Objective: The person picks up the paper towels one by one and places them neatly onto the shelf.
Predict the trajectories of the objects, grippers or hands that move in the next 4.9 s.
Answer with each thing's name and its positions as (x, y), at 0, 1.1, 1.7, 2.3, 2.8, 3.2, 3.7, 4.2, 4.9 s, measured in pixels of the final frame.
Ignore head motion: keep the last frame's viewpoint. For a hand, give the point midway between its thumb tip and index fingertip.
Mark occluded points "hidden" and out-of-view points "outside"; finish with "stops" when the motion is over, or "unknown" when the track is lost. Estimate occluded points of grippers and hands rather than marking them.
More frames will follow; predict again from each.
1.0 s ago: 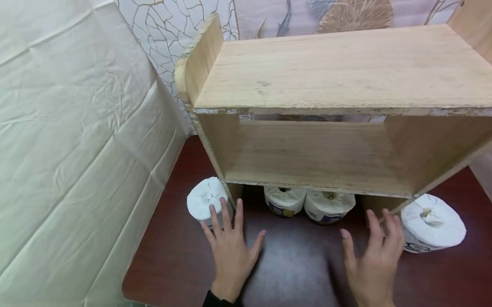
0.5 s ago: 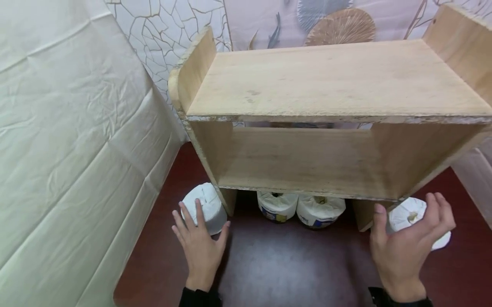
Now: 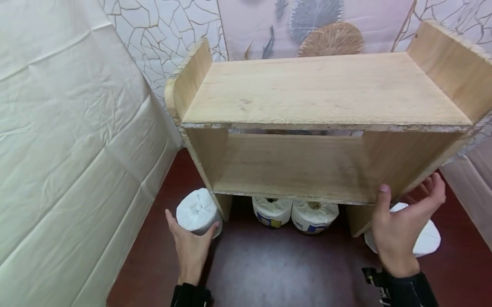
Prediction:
white wrapped toilet paper roll with cartoon print: (199, 214) (199, 214) (199, 215) (192, 219) (187, 221) (190, 221) (195, 222) (206, 219) (231, 210)
left hand: (198, 215) (196, 215) (211, 218) (204, 224) (196, 225) (198, 223) (202, 227) (214, 226) (236, 218)
right hand: (411, 178) (399, 167) (397, 167) (396, 167) (393, 170) stops

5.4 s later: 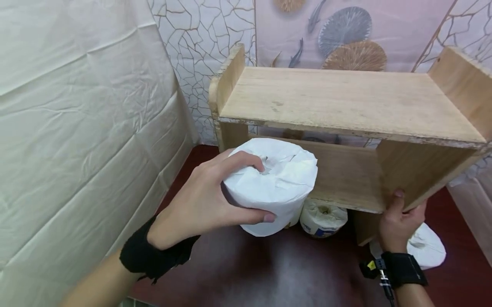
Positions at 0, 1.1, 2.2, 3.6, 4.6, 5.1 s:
white wrapped toilet paper roll with cartoon print: (271, 185) (267, 120) (266, 84) stops
left hand: (271, 193) (264, 102) (270, 70) (299, 54) unknown

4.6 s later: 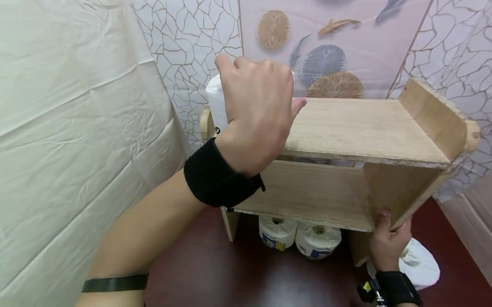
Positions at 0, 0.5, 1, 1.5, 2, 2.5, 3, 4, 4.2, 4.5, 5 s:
white wrapped toilet paper roll with cartoon print: (252, 112) (253, 112) (250, 105) (251, 102) (255, 102) (256, 104) (256, 103) (253, 101) stops

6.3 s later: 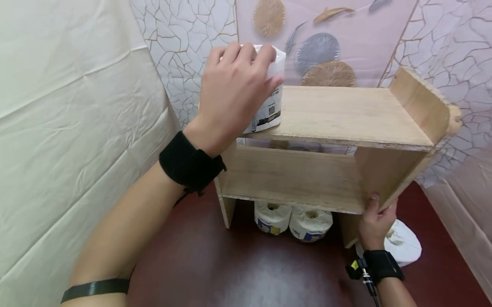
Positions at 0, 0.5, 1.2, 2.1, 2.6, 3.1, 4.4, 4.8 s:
left hand: (278, 71) (272, 72) (263, 67) (293, 61) (287, 59) (279, 56) stops

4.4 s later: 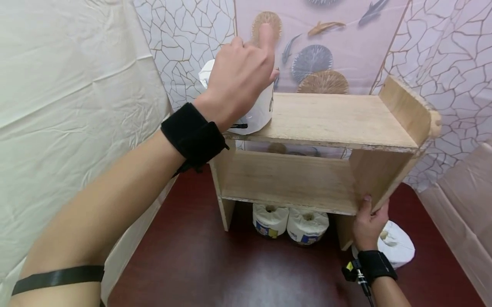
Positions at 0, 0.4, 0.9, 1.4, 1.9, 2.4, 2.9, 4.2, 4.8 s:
white wrapped toilet paper roll with cartoon print: (239, 93) (243, 92) (247, 94) (244, 94) (247, 95) (246, 94) (246, 92) (255, 92) (259, 91)
left hand: (272, 62) (273, 65) (270, 73) (267, 75) (273, 67) (278, 75) (283, 82) (283, 83) (276, 82)

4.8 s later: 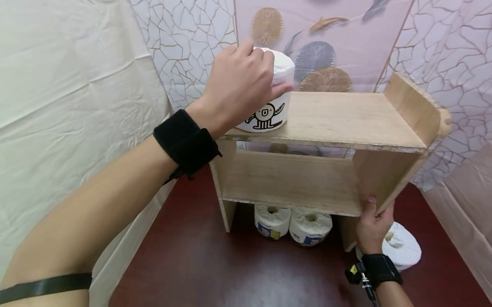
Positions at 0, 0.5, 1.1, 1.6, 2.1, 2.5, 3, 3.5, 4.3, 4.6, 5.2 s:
left hand: (277, 80) (268, 81) (269, 83) (273, 69) (257, 85) (253, 117) (225, 134) (219, 142) (228, 154) stops

